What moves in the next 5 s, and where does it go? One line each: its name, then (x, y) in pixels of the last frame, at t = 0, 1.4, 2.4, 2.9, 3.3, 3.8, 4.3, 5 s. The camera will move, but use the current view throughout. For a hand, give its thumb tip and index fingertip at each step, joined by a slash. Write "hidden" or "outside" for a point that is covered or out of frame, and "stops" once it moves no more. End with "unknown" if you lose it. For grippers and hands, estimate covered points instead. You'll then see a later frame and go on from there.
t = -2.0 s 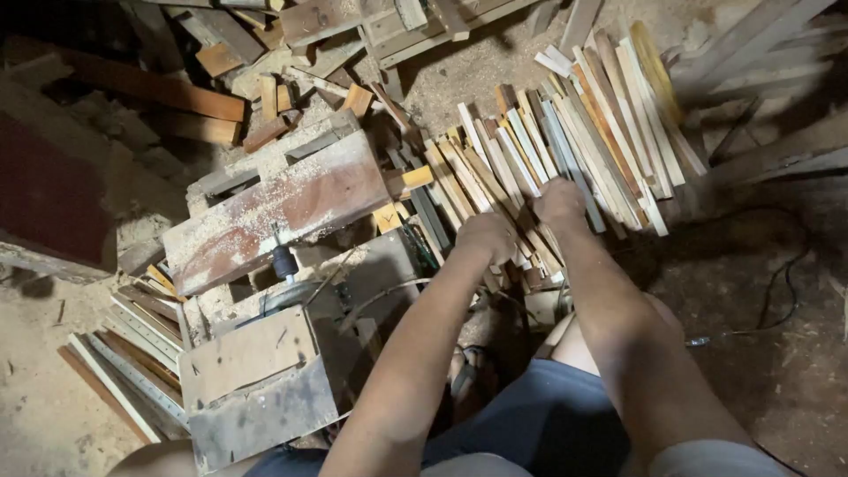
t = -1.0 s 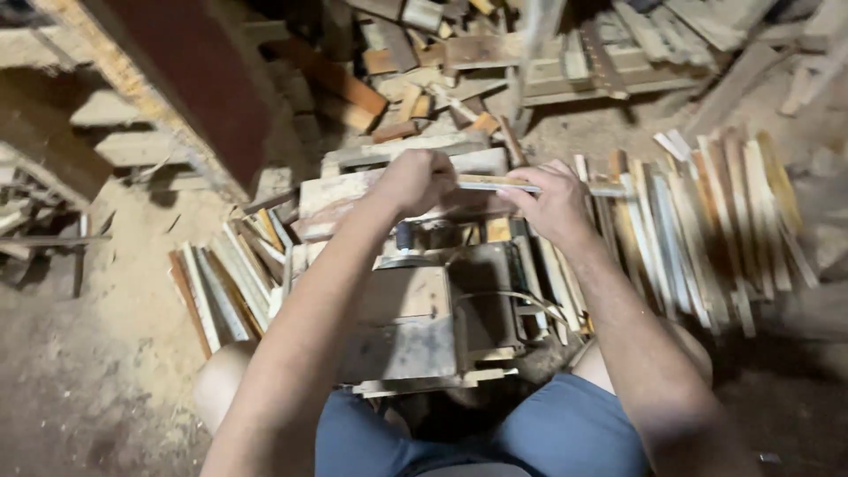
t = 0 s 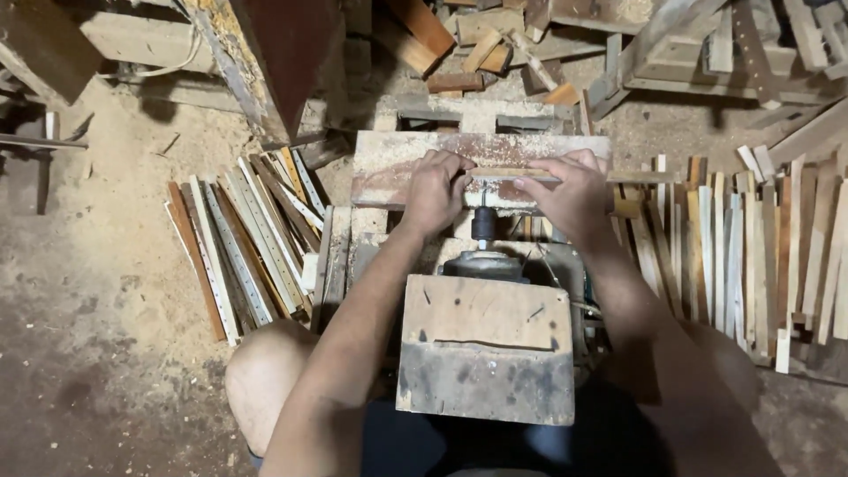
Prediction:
pale wooden strip with white side: (567, 175) (570, 179) (557, 176) (557, 179) (557, 183) (535, 175) (534, 179) (522, 175)
left hand: (468, 181)/(469, 172) (470, 184)/(470, 179) (466, 183)/(465, 177) (463, 188)/(461, 183) (464, 193)/(461, 188) (445, 182)/(445, 177) (443, 186)/(443, 182) (454, 180)/(452, 173)
right hand: (523, 185)/(532, 169) (524, 185)/(532, 177) (505, 182)/(515, 170) (504, 186)/(514, 176) (508, 188)/(515, 178) (526, 184)/(540, 169) (524, 187)/(539, 174) (509, 181)/(521, 166)

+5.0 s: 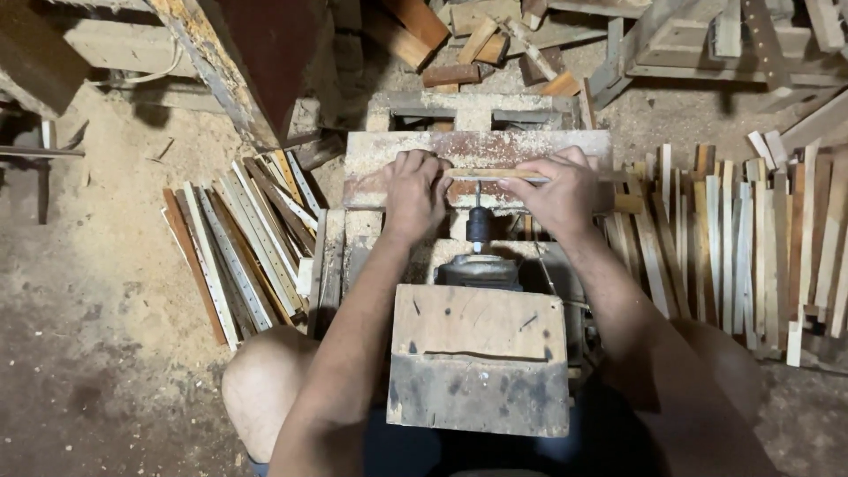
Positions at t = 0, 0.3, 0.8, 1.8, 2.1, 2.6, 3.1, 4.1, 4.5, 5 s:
pale wooden strip with white side: (518, 175) (514, 175) (514, 185) (500, 177) (498, 184) (487, 174) (487, 183) (468, 174) (465, 184) (455, 174)
right hand: (504, 183)/(517, 166) (505, 182)/(519, 170) (507, 190)/(518, 180) (517, 188)/(533, 173) (524, 196)/(537, 181) (501, 181)/(514, 166) (503, 188)/(514, 177) (520, 183)/(528, 167) (514, 186)/(518, 176) (516, 185)/(523, 169)

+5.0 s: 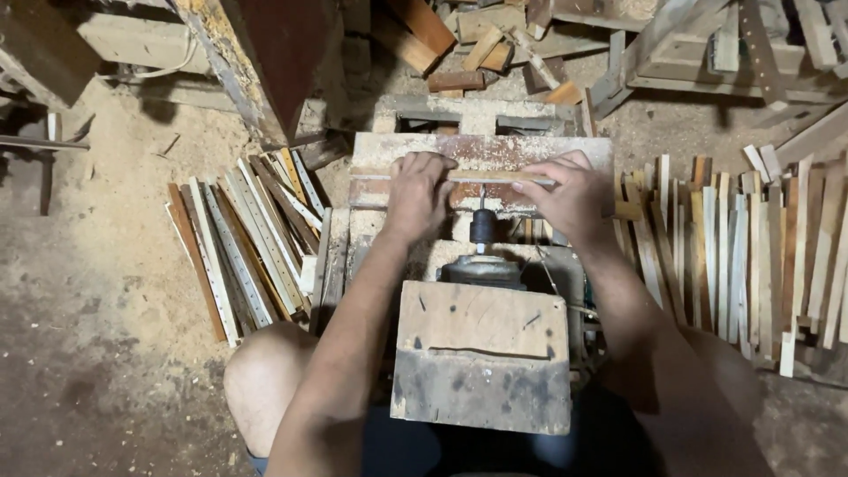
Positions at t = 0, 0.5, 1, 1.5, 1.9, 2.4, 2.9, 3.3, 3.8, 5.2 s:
pale wooden strip with white side: (461, 176) (457, 180) (451, 175) (441, 181) (439, 190) (424, 175) (422, 181) (421, 185) (407, 178) (328, 180)
left hand: (453, 187)/(453, 175) (459, 189)/(455, 183) (448, 185)/(446, 178) (462, 186)/(460, 180) (459, 198)/(457, 191) (461, 188)/(460, 180) (460, 189)/(458, 181) (460, 191)/(457, 187) (460, 186)/(459, 179) (298, 251)/(305, 245)
right hand: (520, 188)/(527, 173) (520, 189)/(525, 179) (521, 188)/(524, 169) (512, 189)/(514, 175) (513, 197)/(515, 185) (509, 189)/(511, 173) (508, 190)/(508, 177) (508, 191)/(509, 176) (503, 187)/(501, 172) (382, 181)/(373, 171)

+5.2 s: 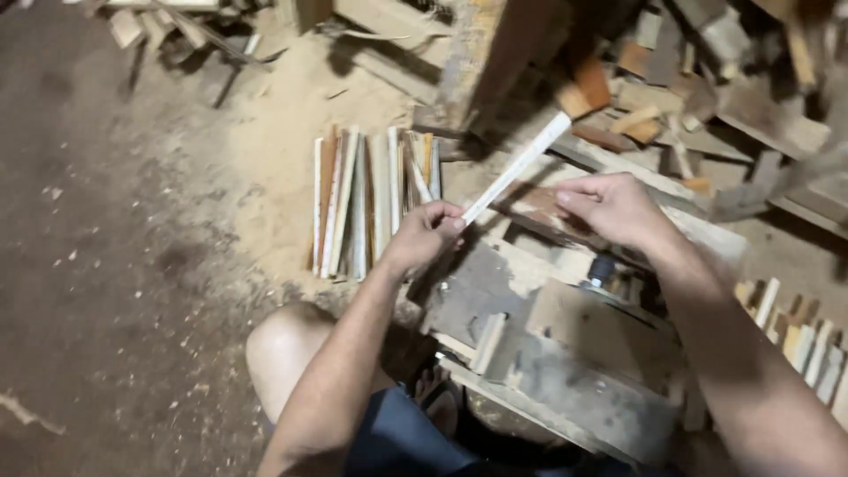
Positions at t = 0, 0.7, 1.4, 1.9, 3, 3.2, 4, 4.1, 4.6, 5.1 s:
pale wooden strip with white side: (510, 175) (375, 185) hidden hidden hidden hidden hidden hidden hidden hidden
brown wooden strip: hidden hidden hidden hidden hidden hidden hidden hidden (787, 373) outside
left hand: (456, 222)/(461, 219) (368, 209)/(360, 203) (556, 199)/(555, 179) (793, 338)/(780, 315) (765, 434)/(742, 415) (773, 443)/(744, 409) (781, 441)/(748, 421) (788, 446)/(754, 425) (787, 437)/(755, 420) (768, 410)/(749, 397)
right hand: (563, 193)/(554, 182) (371, 204)/(393, 186) (670, 232)/(661, 211) (794, 396)/(793, 394) (790, 401)/(784, 402) (759, 398)/(751, 391) (753, 402)/(731, 400) (757, 403)/(732, 400) (761, 405)/(761, 407) outside

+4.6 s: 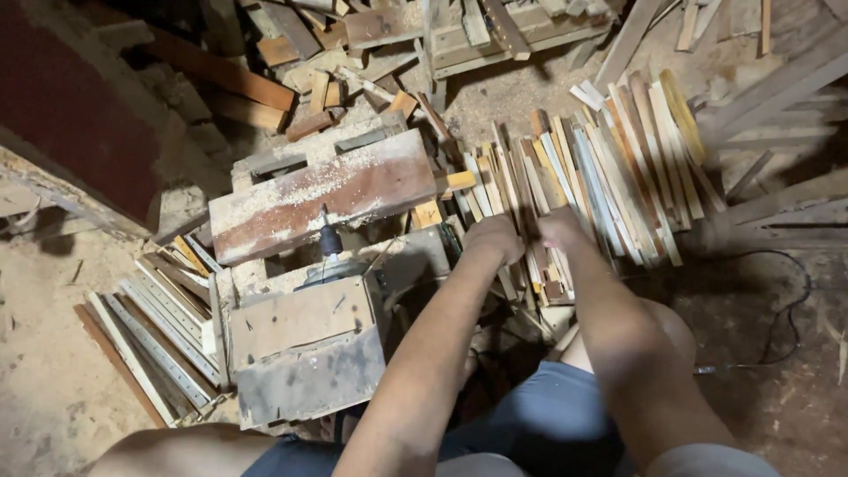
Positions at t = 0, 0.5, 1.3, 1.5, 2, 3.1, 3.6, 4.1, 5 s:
brown wooden strip: (515, 192) (543, 141) hidden hidden hidden hidden hidden hidden hidden
light tan wooden strip: hidden hidden hidden hidden (542, 144) (372, 177) (378, 183) (389, 177) (385, 180)
left hand: (522, 247)/(508, 249) (504, 237)/(497, 235) (519, 248)/(501, 243) (521, 248)/(504, 245) (525, 224)/(514, 226) (289, 216)/(289, 208) (304, 218)/(301, 214) (313, 213)/(311, 206) (312, 210)/(311, 207)
right hand: (536, 223)/(545, 220) (518, 180)/(517, 176) (540, 228)/(539, 227) (548, 227)/(552, 229) (520, 172)/(524, 171) (382, 167)/(395, 172) (355, 206)/(348, 178) (356, 196)/(357, 182) (352, 200)/(357, 179)

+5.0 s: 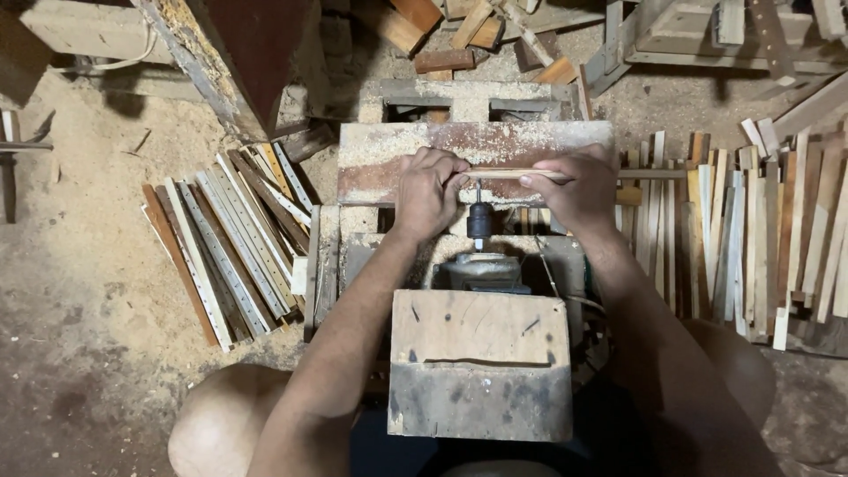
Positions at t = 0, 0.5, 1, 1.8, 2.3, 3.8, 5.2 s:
light tan wooden strip: (572, 174) (571, 178) (565, 173) (556, 176) (554, 183) (533, 176) (518, 171)
left hand: (468, 177)/(467, 173) (466, 181)/(464, 178) (468, 179)/(468, 165) (460, 180)/(458, 176) (457, 190)/(454, 187) (448, 180)/(447, 178) (448, 178)/(445, 175)
right hand: (518, 181)/(533, 159) (515, 185)/(530, 164) (514, 177)/(526, 159) (511, 180)/(519, 167) (511, 191)/(521, 176) (518, 182)/(529, 168) (521, 180)/(532, 164)

